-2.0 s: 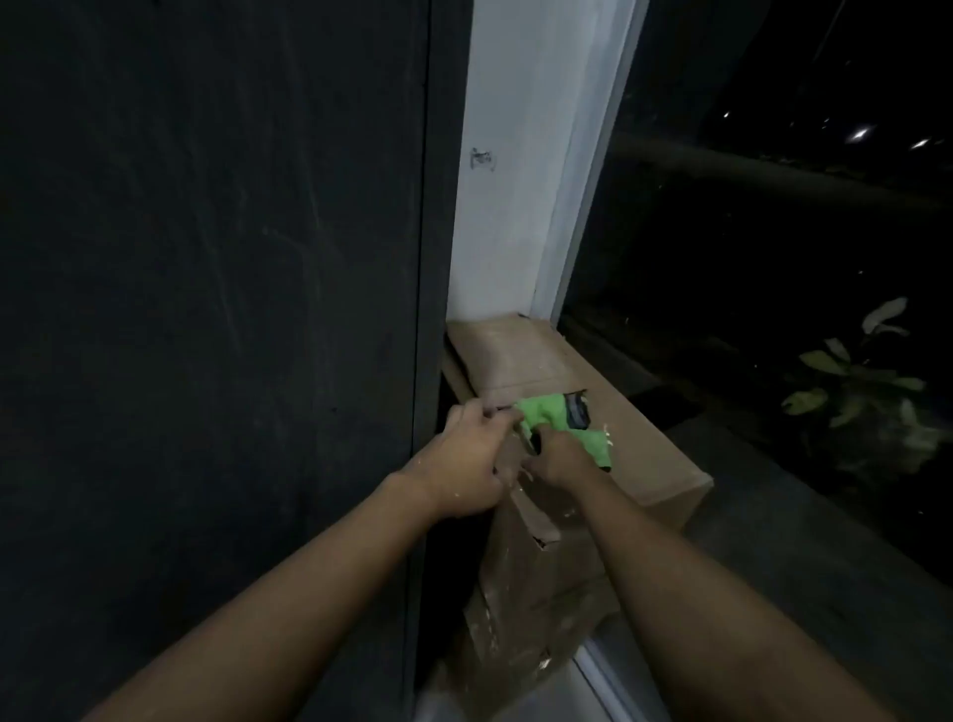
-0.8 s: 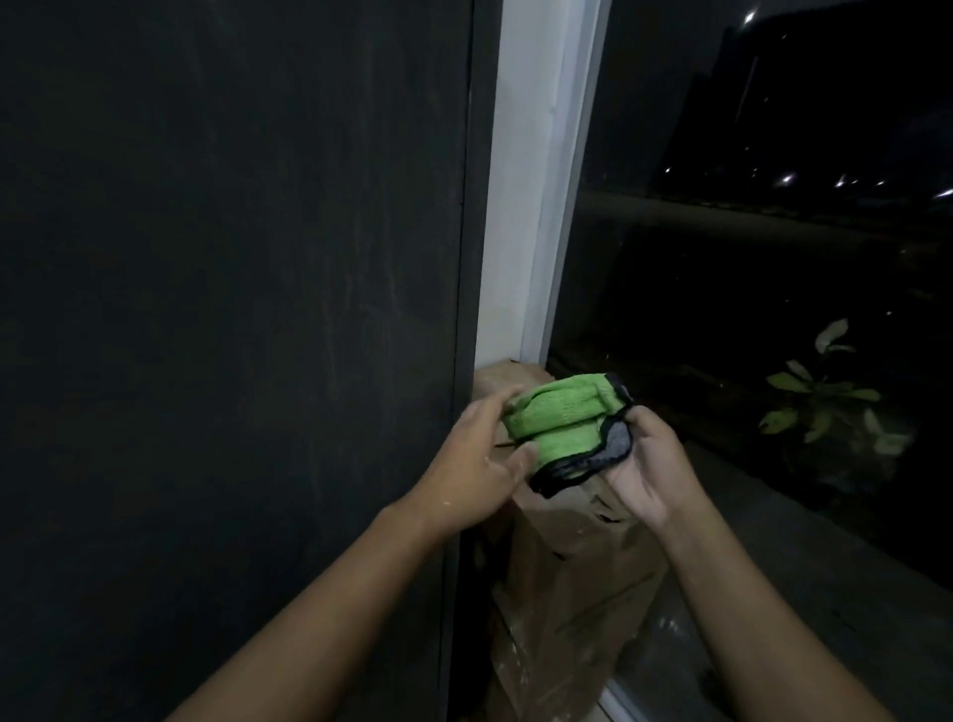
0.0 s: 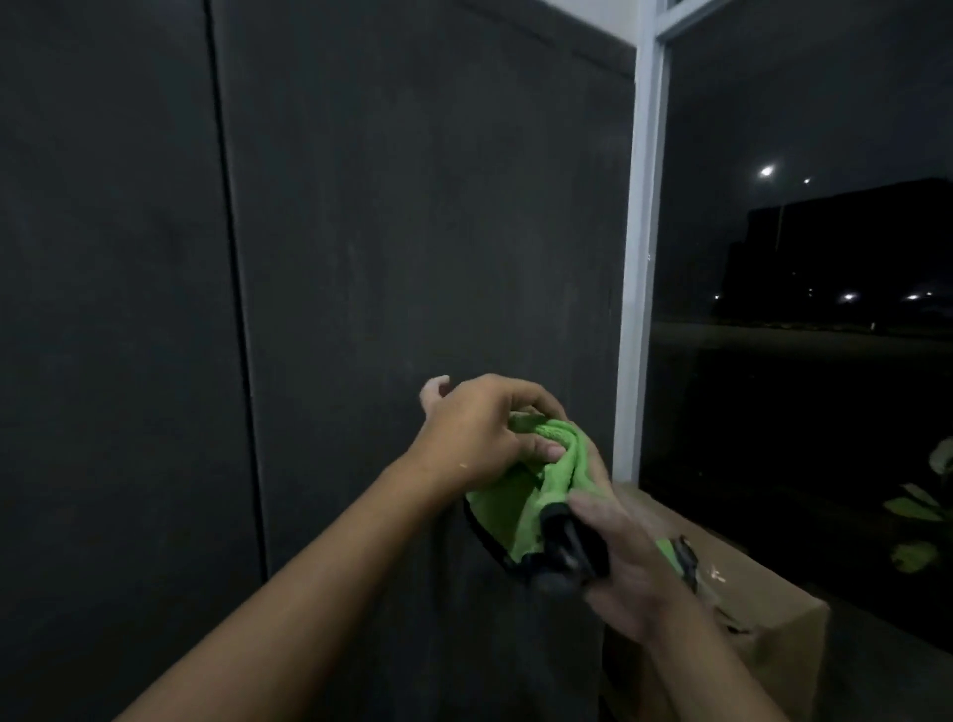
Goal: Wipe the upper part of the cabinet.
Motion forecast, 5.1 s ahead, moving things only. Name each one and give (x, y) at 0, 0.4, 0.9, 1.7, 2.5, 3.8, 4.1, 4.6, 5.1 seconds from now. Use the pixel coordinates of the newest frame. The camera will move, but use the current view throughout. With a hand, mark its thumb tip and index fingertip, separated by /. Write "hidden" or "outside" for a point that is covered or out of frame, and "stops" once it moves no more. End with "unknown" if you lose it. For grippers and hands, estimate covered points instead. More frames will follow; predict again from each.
green rag with black trim: (536, 496) (532, 417) (564, 117) (491, 57) outside (308, 112) (274, 98) (340, 133) (395, 24)
left hand: (571, 441)/(562, 413) (502, 325)/(498, 299) (408, 223)/(415, 121) (324, 151)/(342, 103) (291, 106)/(296, 48) (200, 73)/outside (204, 52)/outside (220, 68)/outside (275, 75)/outside
right hand: (555, 494)/(537, 433) (536, 397)/(536, 378) (539, 142)/(586, 74) (476, 53)/(495, 0) outside (328, 143)/(286, 110) (268, 145)/(243, 98) (351, 174)/(314, 132) (396, 69)/(370, 8)

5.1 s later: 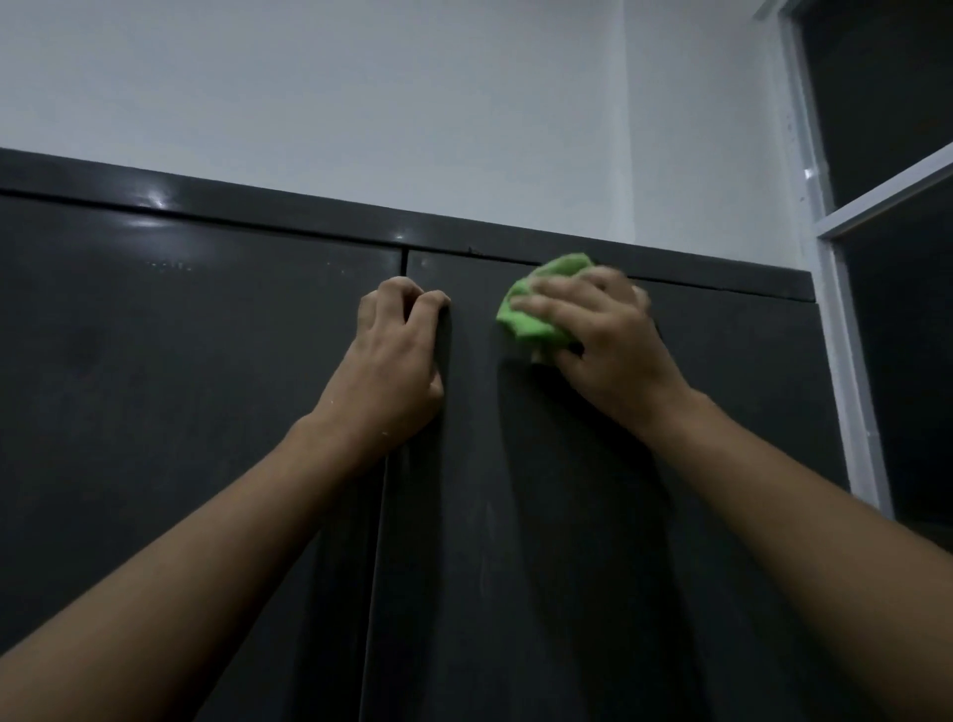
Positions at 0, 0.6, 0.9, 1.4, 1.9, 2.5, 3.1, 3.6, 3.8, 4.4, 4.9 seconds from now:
green rag with black trim: (545, 305) (631, 268) (673, 273) (746, 288) (787, 320) (814, 326) (807, 312) (803, 313) (793, 325) (785, 387) (763, 383)
left hand: (438, 356)/(446, 295) (560, 338)/(571, 257) (601, 298)/(581, 234) (662, 304)/(643, 240) (664, 309)/(645, 243) (676, 314)/(647, 243) (664, 311)/(645, 243) (663, 310)/(645, 243) (663, 316)/(644, 250) (657, 316)/(640, 257) (657, 322)/(640, 264)
right hand: (545, 339)/(523, 296) (637, 288)/(613, 251) (683, 281)/(649, 247) (763, 287)/(731, 261) (804, 321)/(769, 291) (835, 332)/(804, 298) (822, 319)/(803, 281) (827, 323)/(783, 287) (815, 339)/(775, 300) (799, 396)/(768, 359) (766, 398)/(742, 357)

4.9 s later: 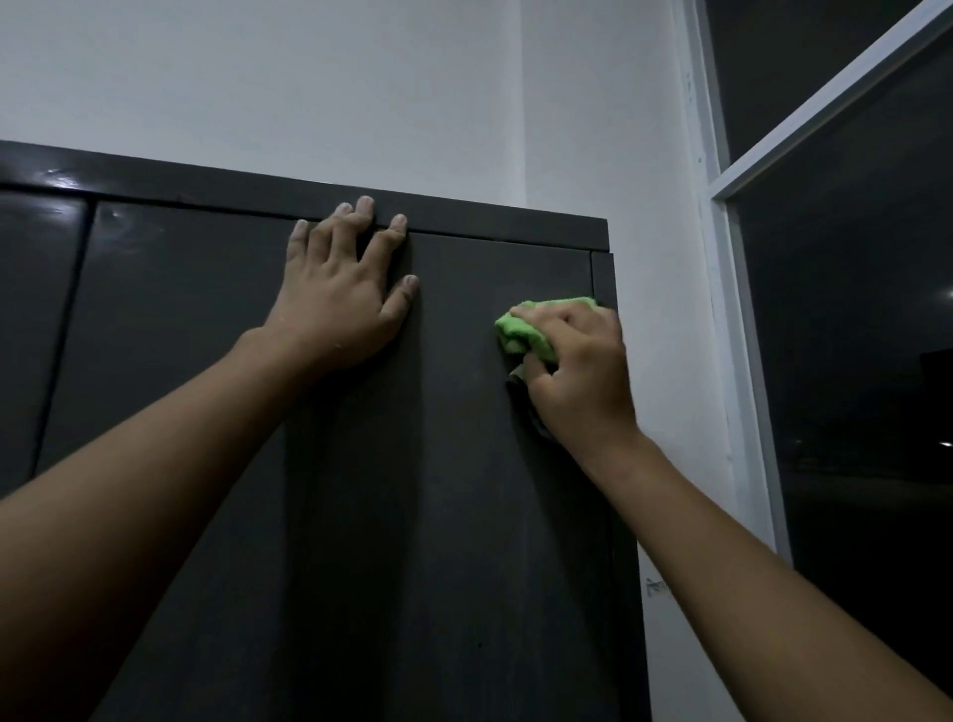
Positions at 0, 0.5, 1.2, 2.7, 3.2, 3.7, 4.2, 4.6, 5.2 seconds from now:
green rag with black trim: (533, 339) (493, 319) (389, 412) (244, 489) (125, 590) (60, 598) (235, 559) (413, 567) (449, 662)
left hand: (411, 276)/(397, 212) (340, 255)/(347, 205) (236, 261)/(283, 199) (112, 304)/(159, 244) (98, 319)/(147, 262) (86, 323)/(137, 275) (140, 389)/(187, 323) (272, 413)/(305, 347) (403, 422)/(414, 347)
right hand: (534, 355)/(515, 313) (500, 322)/(487, 281) (385, 428)/(367, 374) (239, 499)/(227, 444) (148, 593)/(98, 543) (67, 626)/(34, 554) (217, 585)/(228, 504) (413, 575)/(402, 511) (444, 702)/(417, 623)

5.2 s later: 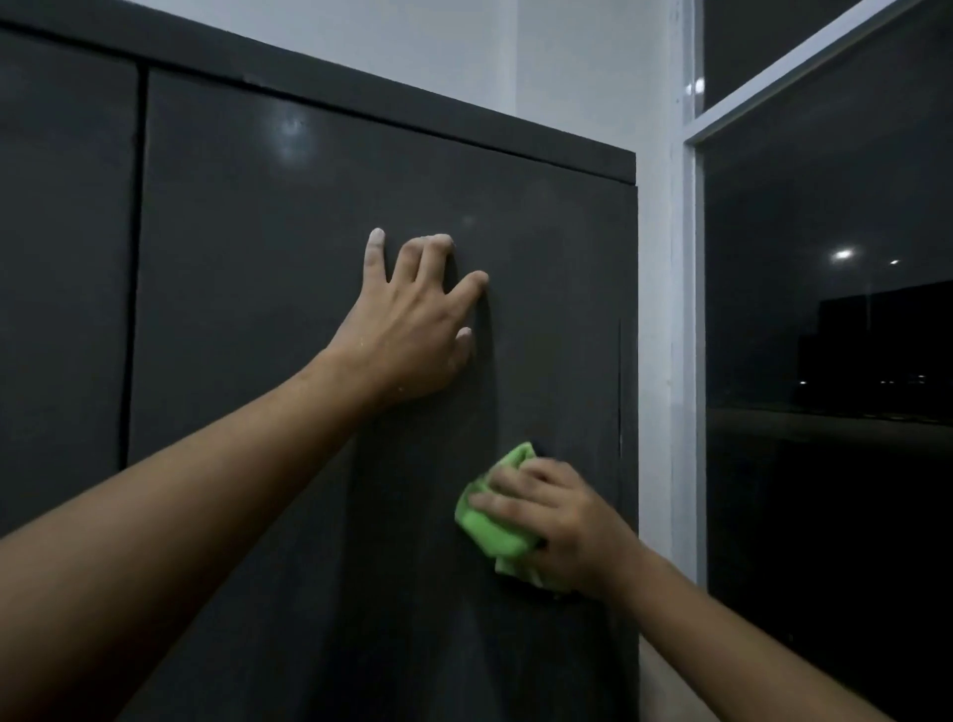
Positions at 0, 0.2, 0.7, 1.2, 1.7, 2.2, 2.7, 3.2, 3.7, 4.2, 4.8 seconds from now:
green rag with black trim: (503, 518) (547, 462) (460, 449) (522, 448) (634, 421) (617, 414) (525, 616) (475, 526) (455, 537) outside outside
left hand: (473, 326)/(481, 259) (473, 330)/(479, 266) (435, 321)/(468, 282) (445, 333)/(469, 284) (553, 362)/(562, 314) (550, 360)/(567, 318) (540, 370)/(564, 326) (424, 403)/(454, 357) (193, 463)/(253, 410) (173, 467)/(232, 422) (156, 455)/(211, 390)
right hand: (499, 547)/(477, 491) (545, 468)/(527, 427) (474, 468)/(445, 428) (515, 479)/(503, 419) (624, 417)/(623, 370) (612, 407)/(605, 365) (515, 634)/(500, 604) (449, 539)/(458, 480) (454, 522)/(459, 476) outside outside

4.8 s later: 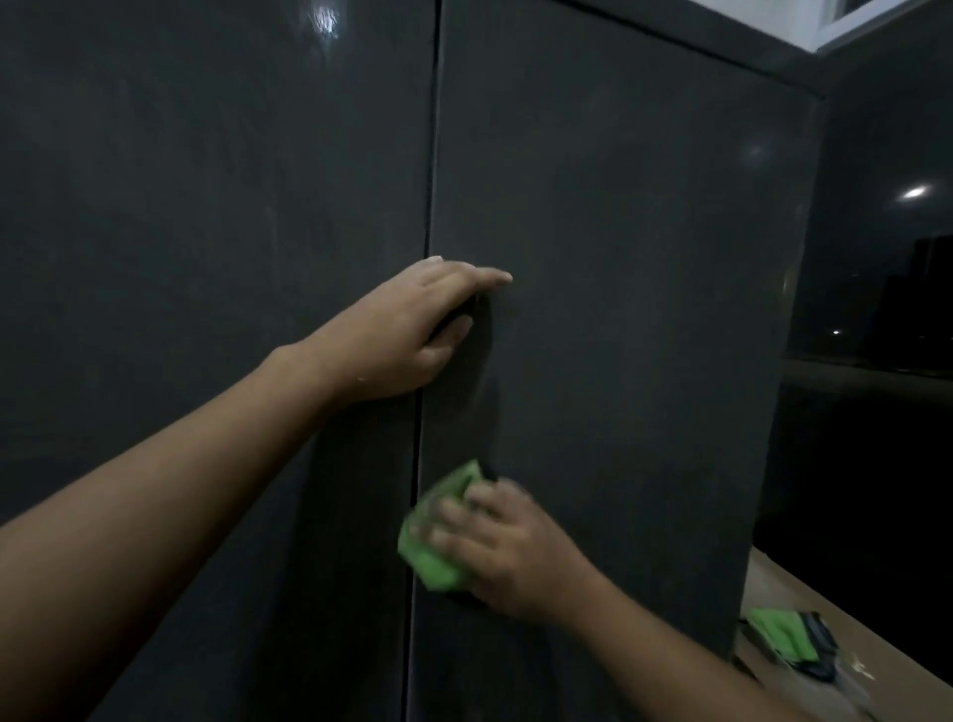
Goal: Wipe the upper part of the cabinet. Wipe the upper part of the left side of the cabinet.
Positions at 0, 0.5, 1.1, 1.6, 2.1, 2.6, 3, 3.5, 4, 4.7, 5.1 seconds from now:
green rag with black trim: (444, 533) (472, 518) (656, 471) (737, 515) (759, 360) (728, 429) (613, 382) (632, 283) (651, 297) (530, 89) (354, 255)
left hand: (466, 322)/(507, 272) (467, 349)/(511, 297) (562, 396)/(602, 355) (678, 401)/(700, 366) (687, 390)/(697, 357) (632, 401)/(655, 365) (524, 344)/(536, 292) (441, 395)/(485, 340) (453, 397)/(489, 343) (452, 403)/(501, 345) (302, 253)/(317, 221)
right hand: (444, 563)/(427, 528) (468, 539)/(455, 475) (665, 489)/(663, 430) (734, 520)/(747, 469) (749, 373)/(756, 329) (727, 435)/(717, 399) (605, 405)/(598, 354) (619, 288)/(630, 239) (650, 300)/(651, 253) (538, 92)/(520, 31) (329, 240)/(276, 207)

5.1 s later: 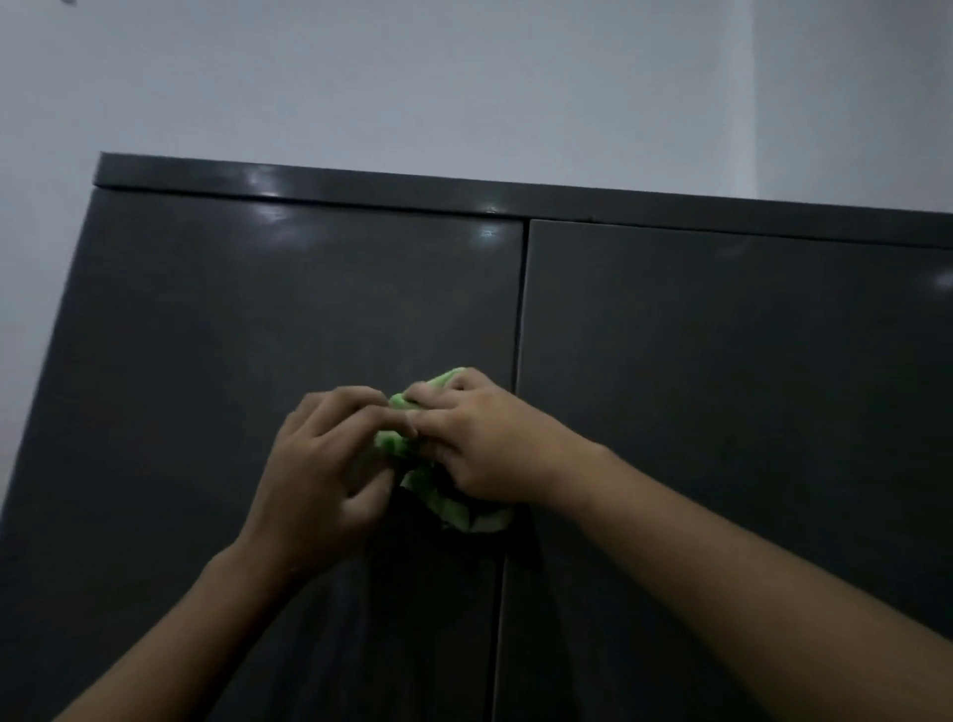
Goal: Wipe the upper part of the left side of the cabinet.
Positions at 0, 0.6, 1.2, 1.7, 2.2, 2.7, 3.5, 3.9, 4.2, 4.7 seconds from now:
green rag with black trim: (435, 454) (420, 424) (425, 217) (476, 220) (312, 217) (147, 204) (101, 270) (194, 331) (227, 320) (274, 338)
left hand: (387, 460)/(405, 430) (488, 431)/(449, 382) (465, 211)/(458, 188) (520, 223)/(517, 208) (333, 205)/(330, 182) (159, 180)/(170, 167) (133, 265)/(145, 245) (230, 345)/(249, 315) (271, 331)/(279, 303) (298, 291)/(300, 280)
right hand: (417, 441)/(384, 413) (519, 347)/(472, 344) (553, 335)/(523, 292) (543, 337)/(537, 284) (464, 262)/(456, 196) (330, 252)/(342, 185) (285, 250)/(320, 183) (297, 247)/(316, 181) (314, 252)/(313, 180) (415, 262)/(422, 211)

